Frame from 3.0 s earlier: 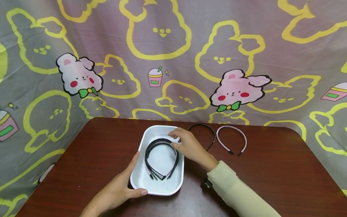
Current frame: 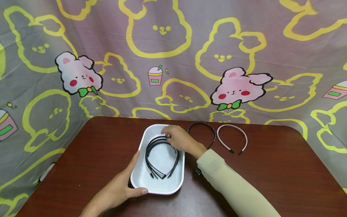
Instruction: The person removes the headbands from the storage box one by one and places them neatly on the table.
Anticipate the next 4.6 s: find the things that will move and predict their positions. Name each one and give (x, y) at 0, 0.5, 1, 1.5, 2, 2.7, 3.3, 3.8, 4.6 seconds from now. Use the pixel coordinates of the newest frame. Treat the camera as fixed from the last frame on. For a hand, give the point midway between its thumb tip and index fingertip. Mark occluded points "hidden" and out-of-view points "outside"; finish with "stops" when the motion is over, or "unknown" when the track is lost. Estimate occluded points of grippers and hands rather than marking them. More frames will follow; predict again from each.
black toothed headband: (162, 154) (162, 152) (164, 148) (169, 145) (178, 142) (190, 139) (198, 139) (206, 138) (230, 138)
right hand: (164, 137) (164, 135) (167, 131) (171, 128) (181, 125) (192, 123) (202, 123) (211, 122) (234, 122)

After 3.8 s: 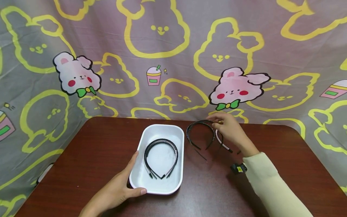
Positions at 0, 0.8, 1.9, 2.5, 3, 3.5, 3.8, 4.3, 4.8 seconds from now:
black toothed headband: (205, 138) (229, 138) (255, 141) (261, 140) stops
right hand: (210, 122) (232, 122) (258, 124) (264, 126) (266, 127) (268, 128) stops

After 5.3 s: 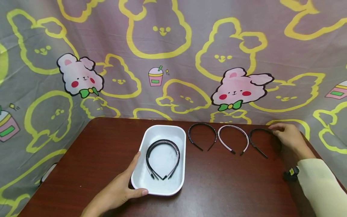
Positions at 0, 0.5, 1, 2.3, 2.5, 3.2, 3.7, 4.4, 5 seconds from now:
right hand: (272, 130) (255, 132) (235, 134) (188, 141) (185, 140) (175, 138) (170, 138) (166, 139) (163, 138)

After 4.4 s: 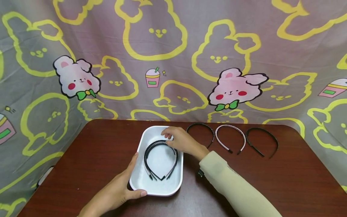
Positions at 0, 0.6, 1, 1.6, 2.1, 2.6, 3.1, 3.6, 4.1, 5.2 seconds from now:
black toothed headband: (161, 159) (161, 159) (160, 158) (160, 158) (160, 158) (159, 155) (158, 154) (158, 154) (162, 152) (176, 152)
right hand: (164, 139) (161, 139) (161, 140) (162, 140) (162, 140) (162, 138) (162, 136) (162, 137) (165, 135) (181, 134)

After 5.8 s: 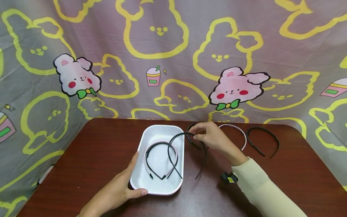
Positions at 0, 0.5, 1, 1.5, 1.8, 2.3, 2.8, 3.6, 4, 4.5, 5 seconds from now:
black toothed headband: (187, 153) (197, 155) (203, 159) (203, 164) (202, 165) (203, 167) stops
right hand: (192, 136) (201, 138) (207, 143) (207, 149) (206, 149) stops

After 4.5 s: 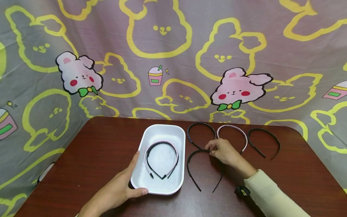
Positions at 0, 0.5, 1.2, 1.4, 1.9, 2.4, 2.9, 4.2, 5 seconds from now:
right hand: (208, 152) (207, 152) (206, 149) (204, 147) (199, 146) (191, 145) (181, 145) (165, 142) (162, 141)

